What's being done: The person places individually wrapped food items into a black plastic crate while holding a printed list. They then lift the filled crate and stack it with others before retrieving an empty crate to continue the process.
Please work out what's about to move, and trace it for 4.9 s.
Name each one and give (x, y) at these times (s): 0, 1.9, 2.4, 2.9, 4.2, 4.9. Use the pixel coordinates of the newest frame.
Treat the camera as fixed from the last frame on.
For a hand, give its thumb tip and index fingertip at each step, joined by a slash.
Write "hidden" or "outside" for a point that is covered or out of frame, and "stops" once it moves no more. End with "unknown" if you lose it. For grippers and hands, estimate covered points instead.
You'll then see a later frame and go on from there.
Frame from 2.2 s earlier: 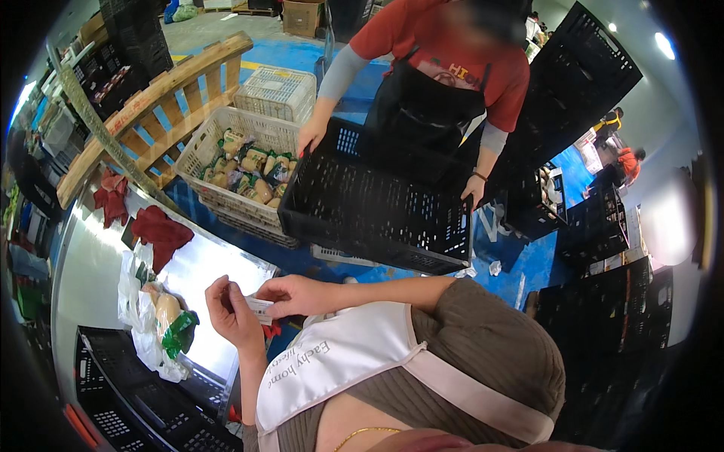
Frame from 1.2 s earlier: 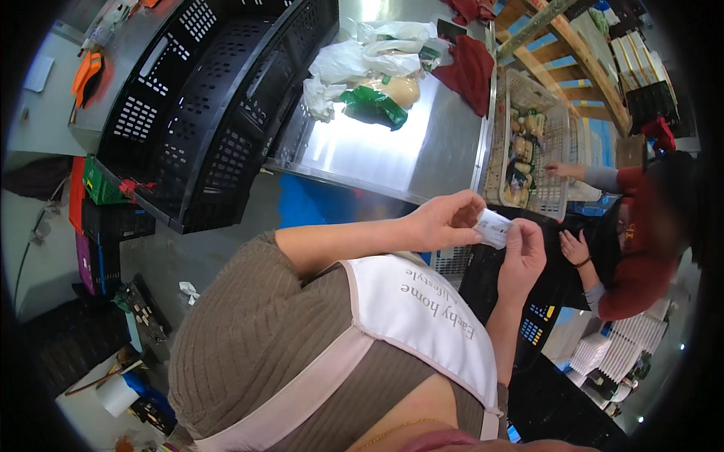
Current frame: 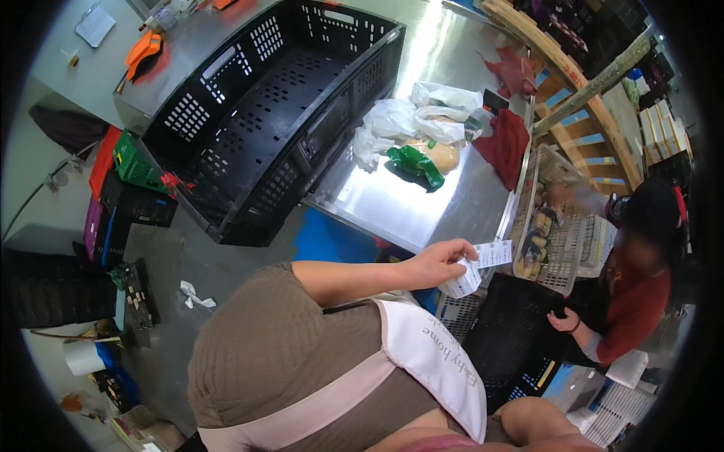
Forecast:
strip of white printed labels: (473, 267) (478, 272) (484, 282) (484, 282) (489, 300) (515, 345)
left hand: (460, 273)/(474, 260) (450, 284)/(459, 281) (460, 284)/(470, 281) (461, 286)/(474, 282) (541, 327)/(551, 321) (496, 340)/(498, 337)

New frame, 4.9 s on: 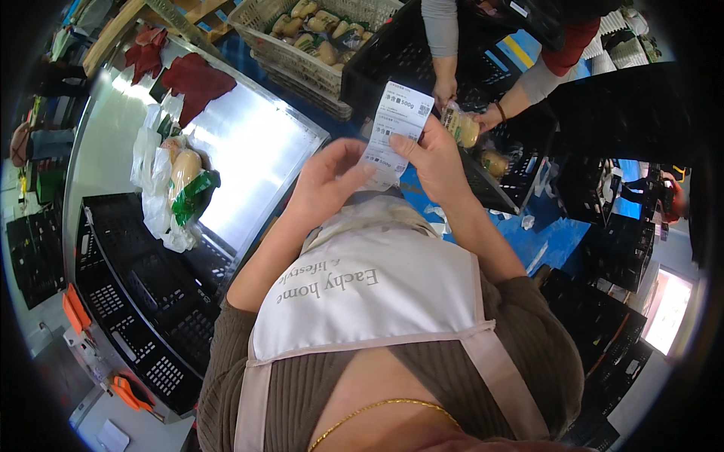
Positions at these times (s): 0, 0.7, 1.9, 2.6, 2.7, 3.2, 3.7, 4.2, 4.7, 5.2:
strip of white printed labels: (393, 133) (425, 160) (483, 160) (469, 157) (467, 158) (455, 163) (457, 143) (461, 166) stops
left hand: (370, 165)/(372, 157) (415, 164)/(420, 161) (488, 155)/(483, 159) (470, 148)/(467, 153) (469, 150)/(465, 156) (454, 154)/(454, 157) (454, 146)/(457, 139) (453, 159)/(475, 151) (447, 167)/(444, 162) (452, 157)/(453, 143)
right hand: (392, 140)/(390, 114) (437, 162)/(448, 136) (502, 160)/(502, 156) (481, 179)/(478, 178) (481, 175)/(478, 172) (480, 184)/(477, 179) (467, 162)/(471, 148) (468, 177)/(468, 148) (487, 160)/(486, 157) (467, 143)/(468, 137)

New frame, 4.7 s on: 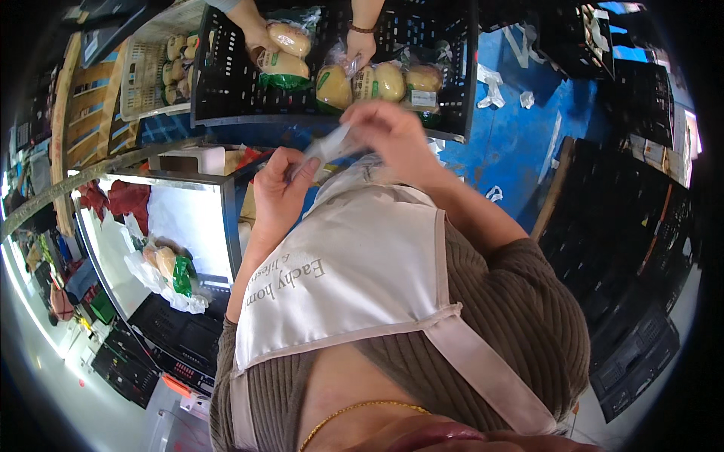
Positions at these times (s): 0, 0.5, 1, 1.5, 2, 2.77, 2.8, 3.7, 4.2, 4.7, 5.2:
strip of white printed labels: (326, 149) (303, 170) (293, 168) (298, 166) (242, 188) (220, 201) (222, 199) (265, 138) (264, 127) (226, 164) (256, 133)
white printed sticker: hidden hidden hidden (322, 61) (328, 83) stops
white printed sticker: hidden hidden hidden hidden hidden hidden hidden hidden (267, 107) (387, 67) (423, 33)
left hand: (311, 166)/(305, 164) (293, 169)/(282, 156) (284, 177)/(278, 167) (272, 170)/(265, 172) (233, 197)/(219, 181) (210, 202)/(203, 198) (213, 200)/(206, 195) (242, 144)/(240, 133) (243, 153)/(238, 150) (205, 173)/(204, 172) (236, 139)/(233, 137)
right hand: (357, 126)/(355, 121) (379, 75)/(378, 67) (360, 89)/(354, 81) (322, 61)/(321, 57) (308, 89)/(304, 74) (300, 64)/(302, 53) (301, 62)/(303, 51) (387, 53)/(386, 36) (281, 93)/(281, 89) (405, 66)/(401, 50) (416, 20)/(411, 16)

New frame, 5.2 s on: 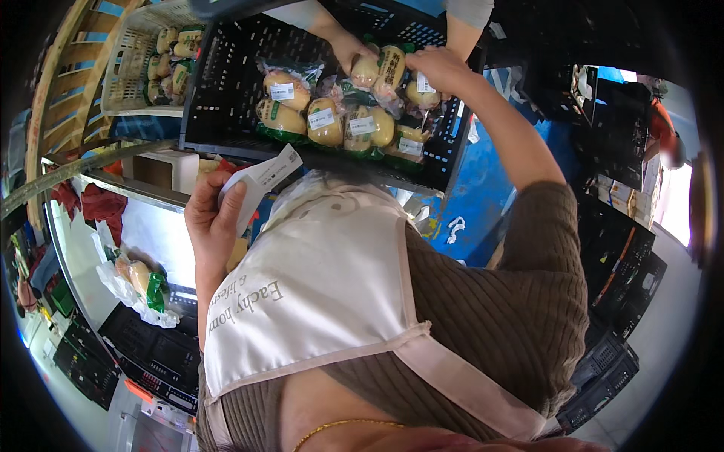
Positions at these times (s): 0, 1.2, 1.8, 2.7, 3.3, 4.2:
strip of white printed labels: (260, 181) (281, 179) (307, 158) (307, 159) (297, 164) (295, 160)
left hand: (239, 186)/(235, 181) (265, 188)/(256, 184) (288, 164)/(290, 152) (292, 168)/(290, 156) (282, 173)/(277, 163) (278, 167)/(277, 139)
right hand: (422, 68)/(417, 63) (416, 79)/(411, 80) (420, 80)/(412, 75) (419, 73)/(412, 67) (421, 63)/(415, 63) (416, 91)/(410, 86)

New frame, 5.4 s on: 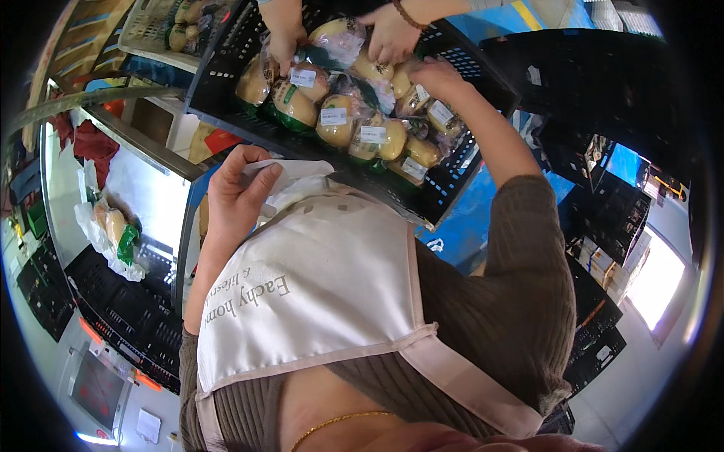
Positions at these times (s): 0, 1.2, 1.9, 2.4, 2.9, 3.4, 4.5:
strip of white printed labels: (291, 174) (273, 161) (269, 175) (265, 156) (244, 163) (245, 173) (185, 182)
left hand: (279, 170)/(270, 165) (262, 150)/(245, 159) (256, 172)/(252, 168) (244, 141)/(240, 134) (238, 172)/(222, 173) (224, 169)/(210, 159) (183, 191)/(175, 190)
right hand: (422, 80)/(415, 77) (379, 68)/(376, 63) (365, 57)/(359, 49) (291, 147)/(283, 130) (343, 8)/(339, 8) (329, 11)/(325, 8) (279, 79)/(282, 71)

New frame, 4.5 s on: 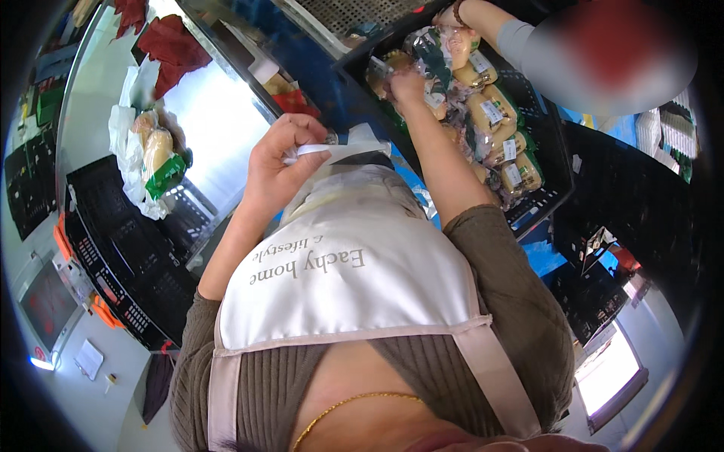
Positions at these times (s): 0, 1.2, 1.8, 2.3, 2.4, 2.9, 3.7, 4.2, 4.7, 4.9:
strip of white printed labels: (334, 149) (325, 136) (350, 122) (348, 132) (349, 138) (354, 151) (420, 162) (300, 149) (244, 107) (248, 140)
white printed sticker: hidden hidden (372, 120) (450, 53) (450, 49) (443, 45) (448, 43) (448, 43) hidden hidden
white printed sticker: hidden hidden hidden hidden hidden hidden hidden (427, 105) (353, 125) (331, 117)
left hand: (324, 157)/(316, 152) (312, 153)/(312, 140) (342, 111)/(341, 104) (351, 134)/(338, 131) (349, 142)/(336, 137) (342, 154)/(336, 132) (399, 155)/(418, 139) (280, 131)/(277, 122) (230, 106)/(224, 102) (239, 142)/(234, 135)
right hand: (388, 79)/(392, 73) (388, 76)/(399, 62) (373, 136)/(373, 115) (467, 49)/(460, 41) (460, 41)/(453, 36) (446, 37)/(452, 25) (436, 148)/(439, 139) (447, 108)/(444, 99) (370, 127)/(370, 119) (347, 123)/(346, 112)

